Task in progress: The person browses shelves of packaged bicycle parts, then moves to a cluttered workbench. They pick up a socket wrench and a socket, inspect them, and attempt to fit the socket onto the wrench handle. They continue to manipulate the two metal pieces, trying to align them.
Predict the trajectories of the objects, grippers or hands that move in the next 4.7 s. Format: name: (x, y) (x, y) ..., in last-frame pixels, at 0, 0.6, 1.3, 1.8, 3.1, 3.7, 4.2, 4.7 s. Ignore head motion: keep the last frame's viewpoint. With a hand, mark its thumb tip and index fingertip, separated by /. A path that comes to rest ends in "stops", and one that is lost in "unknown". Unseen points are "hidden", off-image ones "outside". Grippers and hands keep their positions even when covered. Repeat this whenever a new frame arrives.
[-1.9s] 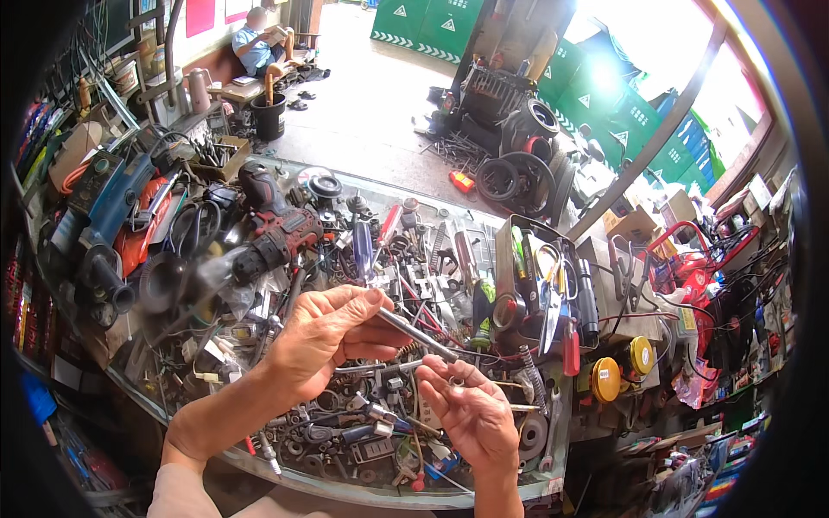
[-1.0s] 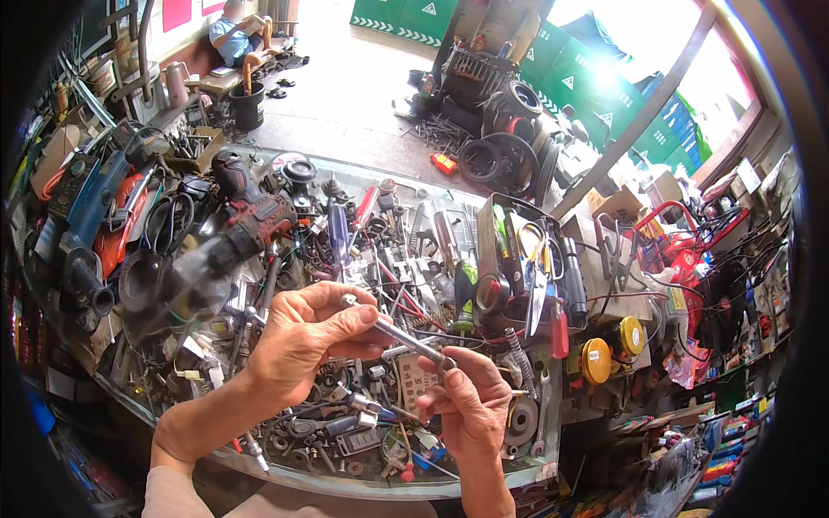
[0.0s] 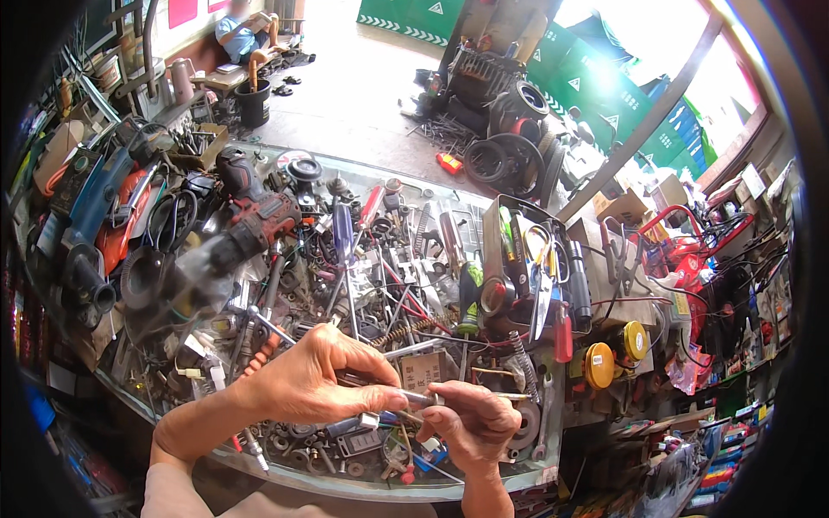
long steel bolt: (395, 392) (398, 395) (400, 400) (400, 396) (411, 408) (417, 408) (397, 358) (405, 378)
silver hex nut: (437, 400) (446, 400) (448, 402) (450, 403) (452, 402) (452, 406) (423, 339) (436, 347)
left hand: (402, 404)/(399, 394) (405, 409)/(405, 392) (413, 415)/(410, 397) (412, 410)/(412, 403) (425, 424)/(432, 405) (417, 410)/(420, 426) (400, 359)/(413, 390) (406, 364)/(433, 380)
right hand: (424, 411)/(438, 382) (434, 403)/(440, 398) (449, 399)/(437, 414) (437, 403)/(444, 391) (441, 416)/(441, 385) (453, 415)/(436, 382) (557, 408)/(554, 405) (545, 420)/(552, 414)

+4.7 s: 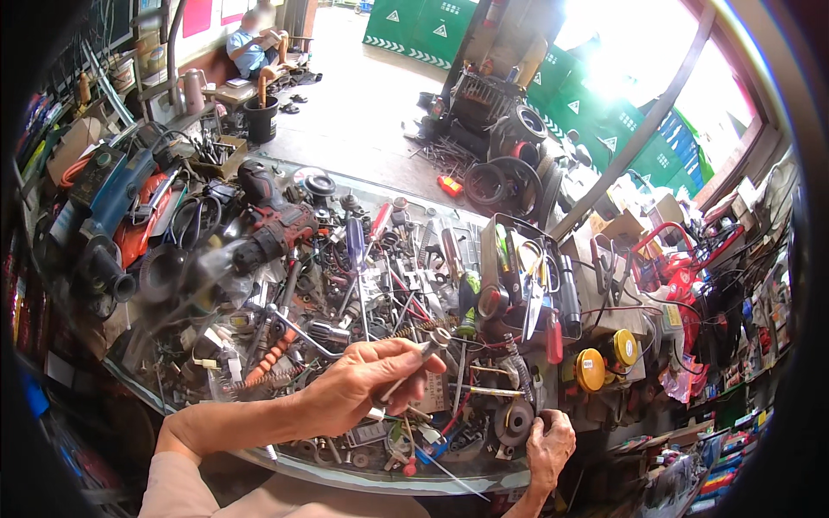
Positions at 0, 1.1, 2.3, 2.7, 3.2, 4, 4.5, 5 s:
long steel bolt: (412, 365) (421, 375) (424, 372) (430, 377) (430, 366) (429, 393) (430, 382) (443, 419)
silver hex nut: (439, 338) (438, 366) (441, 367) (447, 371) (451, 355) (446, 389) (450, 387) (457, 420)
silver open-end wrench: (539, 401) (506, 393) (516, 379) (531, 372) (498, 372) (494, 404) (453, 421) (473, 392)
left hand: (413, 352)/(436, 368) (421, 372)/(442, 375) (427, 371)/(443, 377) (429, 375)/(448, 379) (421, 366)/(448, 367) (420, 396)/(450, 393) (426, 393)/(433, 376) (434, 425)/(434, 416)
right hand: (539, 421)/(546, 417) (508, 401)/(507, 389) (535, 353)/(519, 354) (562, 352)/(551, 351) (536, 393)/(534, 374) (535, 416)/(528, 398) (439, 453)/(446, 429) (437, 343)/(462, 358)

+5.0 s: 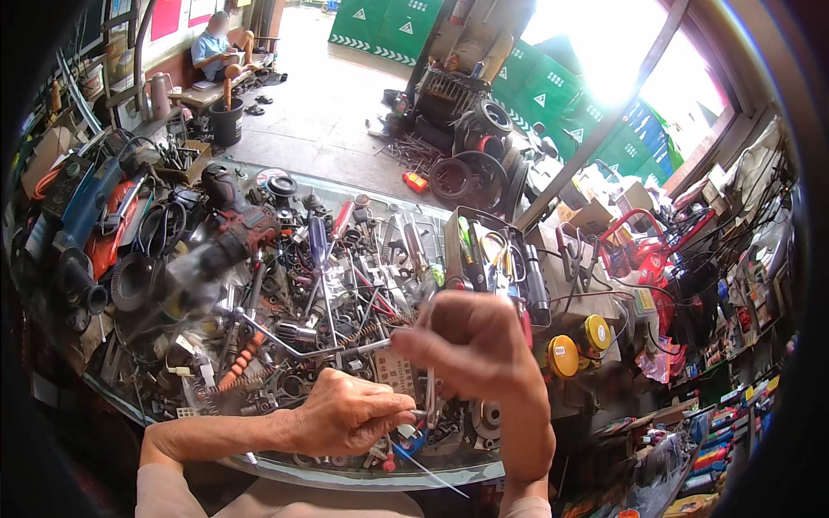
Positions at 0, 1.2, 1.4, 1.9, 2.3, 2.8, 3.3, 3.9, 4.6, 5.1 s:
long steel bolt: (414, 413) (364, 334) (363, 328) (391, 385) (413, 425) (408, 414) (417, 437) (413, 428) (408, 415) (383, 341)
silver hex nut: (429, 413) (378, 325) (377, 322) (407, 381) (429, 422) (427, 408) (431, 437) (427, 428) (422, 415) (395, 336)
silver open-end wrench: (430, 382) (428, 361) (414, 381) (392, 440) (429, 358) (442, 376) (453, 379) (395, 373) (458, 394) (414, 383)
left hand: (405, 419)/(405, 410) (362, 342)/(354, 372) (366, 338)/(359, 362) (398, 405)/(382, 407) (414, 434)/(400, 442) (406, 426)/(401, 440) (421, 442)/(401, 455) (394, 380)/(387, 398) (402, 416)/(373, 440) (379, 337)/(361, 383)
right hand: (397, 336)/(424, 350) (453, 379)/(444, 369) (415, 413)/(434, 393) (360, 428)/(392, 409) (377, 297)/(393, 308) (433, 330)/(434, 357) (435, 305)/(440, 316) (313, 393)/(320, 376) (488, 373)/(482, 348) (421, 426)/(420, 409)

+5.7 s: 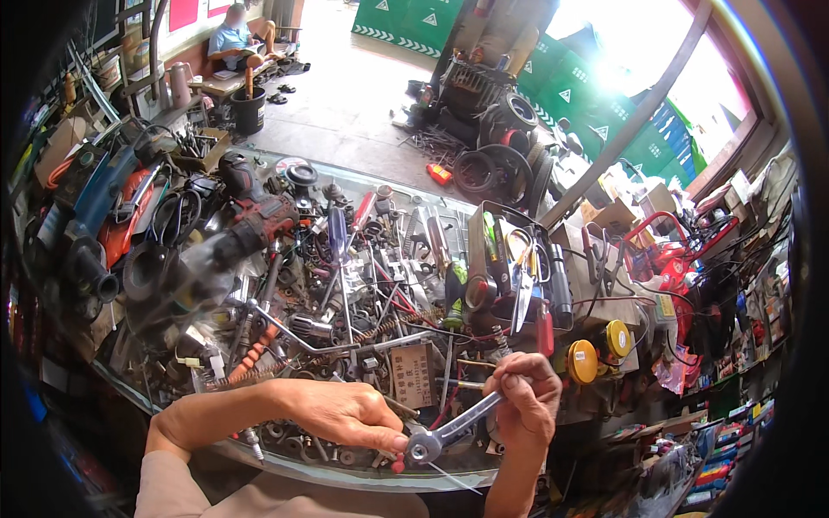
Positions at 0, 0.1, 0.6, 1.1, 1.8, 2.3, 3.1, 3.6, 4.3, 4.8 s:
long steel bolt: (404, 447) (403, 436) (385, 331) (372, 322) (335, 307) (294, 258) (322, 292) (317, 294) (270, 291) (230, 264)
silver open-end wrench: (470, 417) (470, 417) (458, 346) stops
left hand: (408, 441)/(386, 453) (411, 424)/(384, 437) (395, 329)/(407, 338) (388, 333)/(394, 321) (359, 317)/(358, 299) (284, 261)/(290, 251) (325, 295)/(326, 296) (345, 305)/(349, 294) (293, 329)/(285, 283) (244, 288)/(240, 256)
right hand: (510, 379)/(512, 367) (520, 381)/(527, 367) (498, 339)/(502, 335) (483, 374)/(488, 369) (400, 447)/(391, 417) (311, 438)/(314, 414) (355, 391)/(361, 372) (382, 373)/(382, 386) (325, 394)/(336, 396) (314, 398)/(315, 392)

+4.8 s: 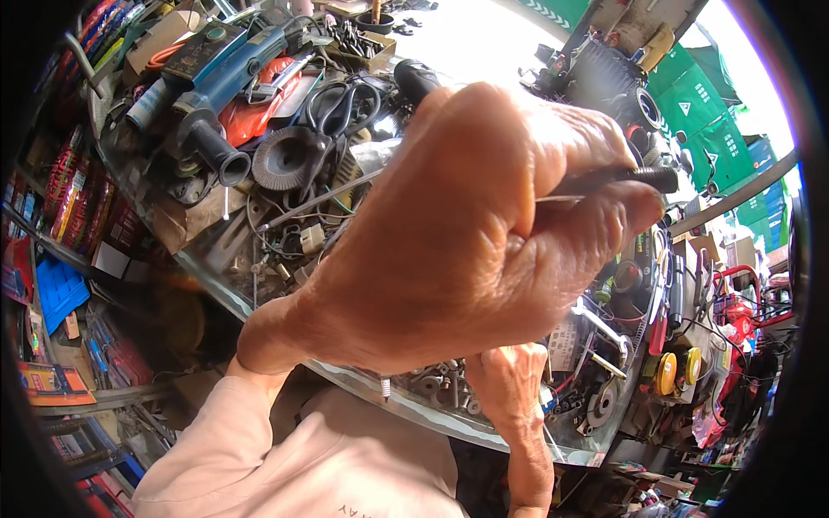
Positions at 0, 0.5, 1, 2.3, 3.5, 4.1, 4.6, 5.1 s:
long steel bolt: (602, 184) (604, 202) (581, 295) (583, 313) (575, 336) (574, 323) (574, 335) (590, 350)
dark steel flange nut: hidden hidden (564, 354) (594, 330) (599, 348) (607, 335) (606, 345) (593, 355)
left hand: (638, 219)/(609, 180) (619, 239)/(594, 202) (578, 326)/(598, 307) (608, 320)/(591, 342) (581, 349)/(595, 331) (590, 343)/(595, 328) (589, 353)/(594, 337) (573, 360)/(585, 339)
right hand: (470, 338)/(476, 332) (415, 378)/(427, 377) (579, 356)/(548, 349) (584, 343)/(608, 323) (582, 354)/(603, 339) (634, 346)/(605, 325) (594, 346)/(606, 329) (596, 340)/(588, 351)

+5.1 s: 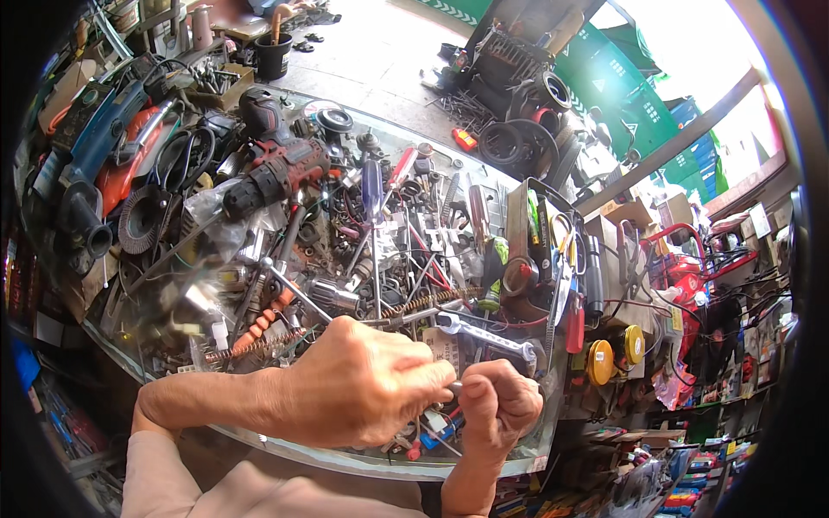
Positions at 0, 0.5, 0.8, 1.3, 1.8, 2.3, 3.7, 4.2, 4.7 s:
long steel bolt: (449, 386) (448, 387) (453, 383) (440, 396) (448, 375) (399, 279) (405, 320) (411, 359) (397, 362)
silver open-end wrench: (486, 338) (486, 338) (486, 338) (486, 338) (486, 338) (486, 338) (556, 360) (513, 399) (494, 421)
dark steel flange nut: (462, 387) (471, 386) (463, 383) (467, 397) (458, 373) (430, 277) (440, 317) (452, 362) (450, 370)
left hand: (428, 400)/(441, 375) (438, 403)/(445, 380) (412, 401)/(443, 365) (438, 413)/(442, 396) (422, 381)/(436, 352) (410, 290)/(418, 283) (418, 324)/(436, 330) (416, 379)/(454, 359) (420, 390)/(450, 358)
right hand: (459, 372)/(459, 381) (460, 385)/(468, 375) (469, 369)/(455, 378) (440, 398)/(456, 387) (473, 358)/(445, 378) (359, 380)/(359, 364) (541, 378)/(547, 359) (500, 404)/(524, 376) (498, 423)/(500, 392)

